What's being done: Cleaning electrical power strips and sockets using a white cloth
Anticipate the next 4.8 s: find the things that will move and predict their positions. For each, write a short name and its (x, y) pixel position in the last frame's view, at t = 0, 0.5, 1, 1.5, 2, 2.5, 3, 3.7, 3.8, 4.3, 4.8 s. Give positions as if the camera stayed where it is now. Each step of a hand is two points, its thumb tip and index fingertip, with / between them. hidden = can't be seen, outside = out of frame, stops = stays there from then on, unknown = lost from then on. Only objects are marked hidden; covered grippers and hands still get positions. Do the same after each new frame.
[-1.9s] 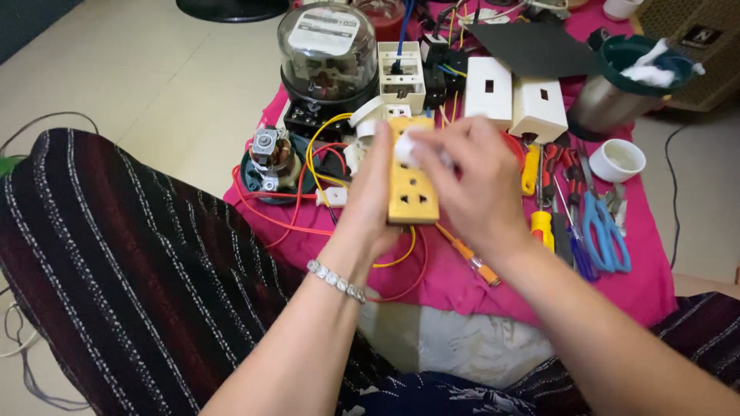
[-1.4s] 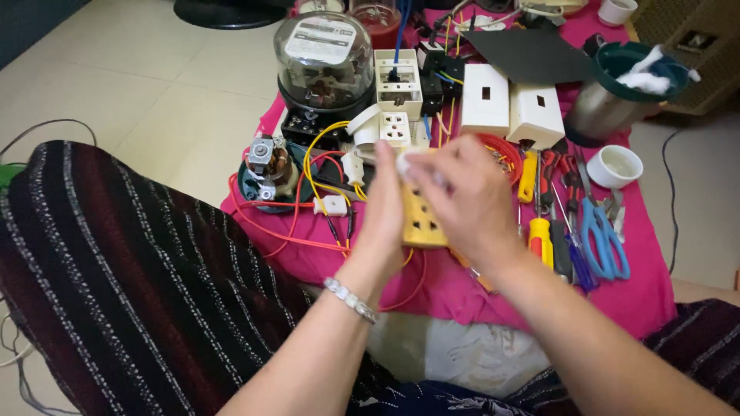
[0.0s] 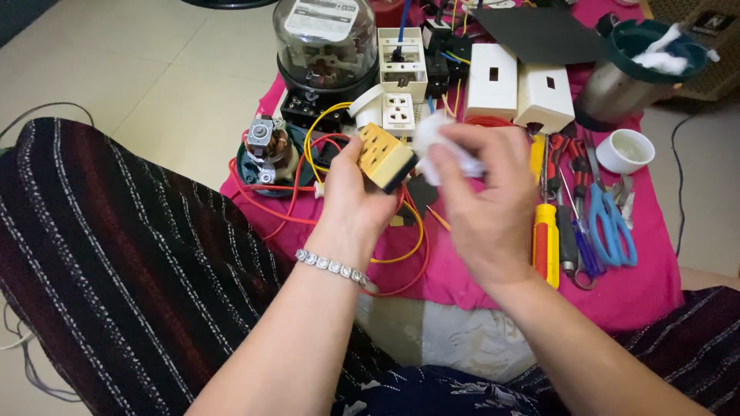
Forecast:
yellow power strip: (385, 155) (389, 148) (387, 130) (402, 122) (336, 144) (339, 129) (340, 129) (340, 170) stops
white socket with black back: (398, 112) (398, 112) (398, 112) (398, 112) (398, 112) (398, 112) (386, 88) (457, 141) (449, 163) (461, 200) (460, 199)
white cleaning cloth: (439, 147) (461, 137) (416, 181) (422, 154) (439, 161) hidden hidden (474, 187) (489, 187) (533, 167) (502, 179)
left hand: (356, 131)/(374, 137) (368, 121)/(347, 115) (375, 124)/(353, 94) (378, 122)/(386, 104) (336, 124)/(313, 89) (346, 137)/(339, 101) (350, 126)/(336, 106) (424, 119)/(411, 109) (399, 128)/(429, 133) (410, 147)/(450, 151) (411, 153)/(448, 155)
right hand: (434, 149)/(442, 133) (455, 139)/(462, 129) (393, 180)/(394, 169) (399, 152)/(403, 142) (437, 158)/(434, 153) (369, 129)/(406, 96) (398, 109)/(424, 95) (445, 166)/(457, 140) (438, 190)/(451, 147) (519, 175)/(528, 143) (492, 184)/(495, 169)

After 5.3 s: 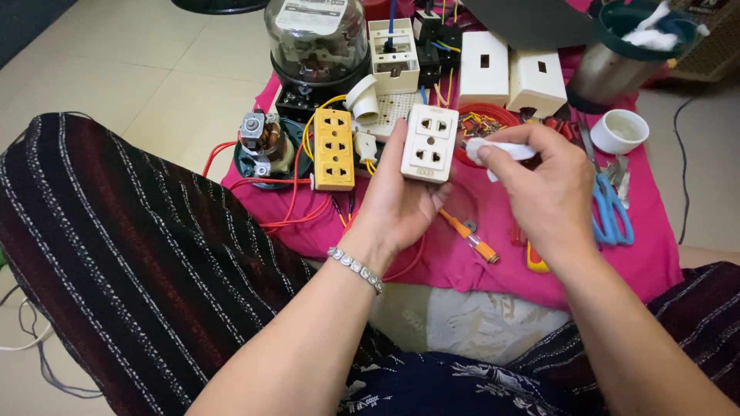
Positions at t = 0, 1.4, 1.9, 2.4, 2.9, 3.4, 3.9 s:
white socket with black back: (429, 143) (466, 155) (460, 154) (467, 157) (445, 136) (425, 150) (444, 165)
white cleaning cloth: (493, 153) (497, 117) (489, 132) (490, 126) (514, 125) (440, 170) (477, 132)
left hand: (398, 123)/(441, 124) (467, 154)/(466, 119) (465, 179)/(463, 121) (484, 183)/(467, 128) (411, 112)/(453, 122) (395, 123)/(429, 142) (422, 130)/(452, 156)
right hand: (487, 154)/(492, 144) (500, 115)/(501, 102) (488, 132)/(488, 123) (491, 129)/(494, 117) (521, 115)/(525, 104) (421, 172)/(428, 156) (474, 135)/(479, 123)

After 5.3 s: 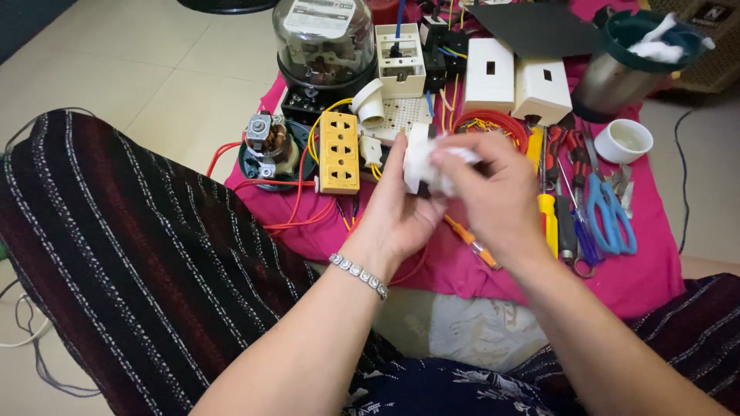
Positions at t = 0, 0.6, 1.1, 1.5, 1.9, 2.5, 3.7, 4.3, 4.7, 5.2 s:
white socket with black back: (419, 159) (430, 167) (440, 158) (441, 156) (445, 164) (445, 163) (432, 156) (434, 155) (431, 157) (428, 152)
white cleaning cloth: (443, 163) (443, 151) (501, 109) (510, 125) (507, 133) (503, 137) (502, 143) (500, 145) (454, 173) (446, 175)
left hand: (399, 127)/(434, 147) (406, 126)/(437, 146) (409, 129)/(464, 136) (411, 127)/(464, 134) (417, 133)/(455, 145) (415, 132)/(450, 144) (402, 130)/(458, 131) (403, 128)/(455, 130) (399, 131)/(439, 142) (394, 132)/(434, 145)
right hand: (434, 158)/(436, 144) (440, 164)/(441, 145) (516, 106)/(520, 95) (525, 126)/(530, 111) (520, 134)/(524, 120) (517, 136)/(520, 125) (516, 143)/(520, 129) (512, 146)/(517, 130) (452, 181)/(457, 167) (437, 183)/(439, 172)

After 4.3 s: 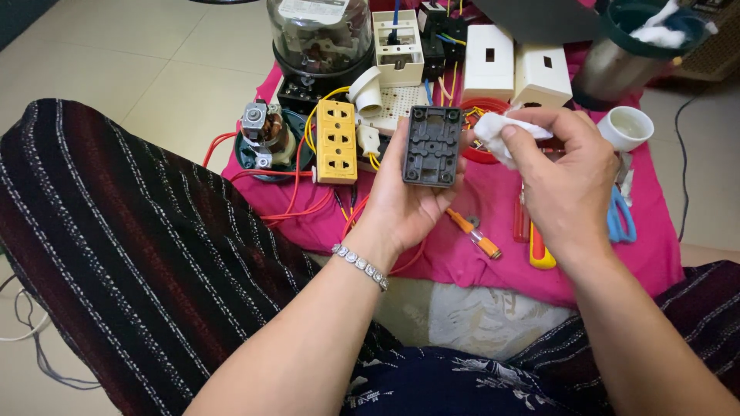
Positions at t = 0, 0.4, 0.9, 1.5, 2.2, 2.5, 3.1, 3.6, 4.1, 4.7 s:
white cleaning cloth: (498, 134) (452, 164) (444, 165) (441, 170) (441, 167) (445, 164) (441, 176) (450, 176) (443, 170) (448, 168)
left hand: (401, 118)/(454, 120) (396, 121)/(437, 132) (392, 122)/(432, 136) (394, 114)/(425, 138) (399, 123)/(432, 148) (385, 108)/(419, 131) (424, 117)/(434, 135) (405, 108)/(421, 130) (399, 111)/(420, 135) (437, 117)/(439, 133)
right hand: (511, 135)/(516, 119) (450, 171)/(456, 158) (435, 173)/(437, 162) (433, 173)/(431, 166) (428, 165)/(428, 160) (442, 165)/(444, 159) (440, 174)/(431, 161) (436, 184)/(436, 167) (433, 182)/(436, 159) (436, 176)/(445, 145)

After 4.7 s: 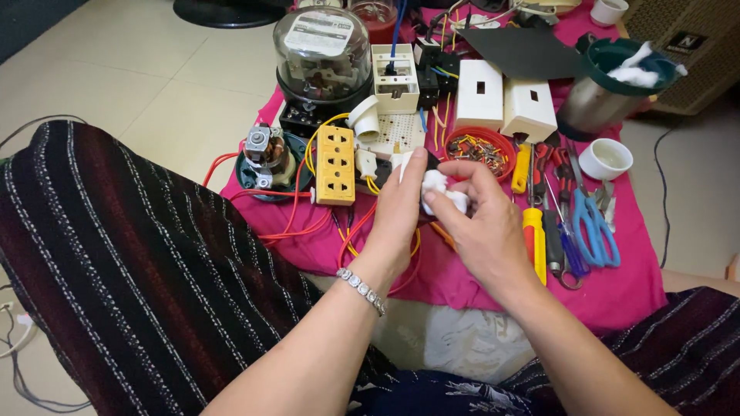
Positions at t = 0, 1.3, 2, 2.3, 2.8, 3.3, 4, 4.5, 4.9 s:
white socket with black back: (425, 183) (450, 218) (448, 214) (439, 215) (436, 211) (431, 178) (436, 183) (445, 175) (447, 176)
white cleaning cloth: (441, 192) (471, 183) (473, 181) (454, 193) (454, 194) (485, 161) (467, 171) (478, 195) (488, 179)
left hand: (430, 145)/(432, 159) (457, 161)/(459, 189) (445, 159)/(453, 188) (431, 158)/(438, 184) (429, 152)/(438, 174) (402, 141)/(439, 164) (429, 143)/(438, 164) (468, 171)/(456, 147) (466, 174)/(458, 150)
right hand: (430, 199)/(437, 171) (458, 182)/(459, 168) (465, 184)/(466, 169) (440, 196)/(443, 184) (439, 194)/(445, 184) (482, 162)/(492, 151) (463, 172)/(468, 161) (463, 173)/(466, 174) (471, 174)/(471, 182)

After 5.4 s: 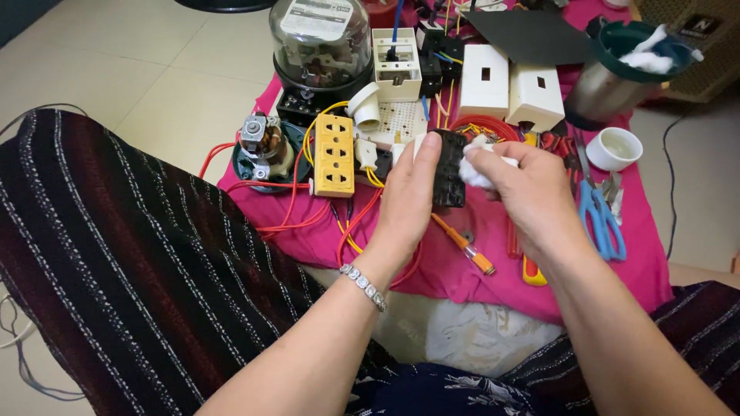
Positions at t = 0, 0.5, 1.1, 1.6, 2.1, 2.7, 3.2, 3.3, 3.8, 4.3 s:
white socket with black back: (449, 169) (461, 163) (439, 161) (439, 170) (446, 169) (440, 167) (433, 184) (437, 187) (449, 191) (445, 182)
white cleaning cloth: (479, 165) (501, 166) (497, 162) (464, 159) (472, 154) (493, 141) (460, 148) (451, 152) (478, 147) (474, 171)
left hand: (440, 133)/(448, 141) (486, 163)/(471, 137) (417, 119)/(442, 146) (424, 128)/(440, 147) (433, 131)/(446, 132) (408, 136)/(439, 163) (404, 137)/(429, 159) (414, 142)/(434, 160) (434, 149)/(435, 158) (426, 144)/(419, 147)
right hand: (467, 155)/(468, 157) (480, 165)/(477, 170) (490, 153)/(494, 138) (447, 168)/(451, 142) (461, 158)/(461, 141) (496, 134)/(496, 127) (459, 150)/(461, 133) (448, 156)/(449, 141) (477, 148)/(480, 137) (454, 170)/(469, 163)

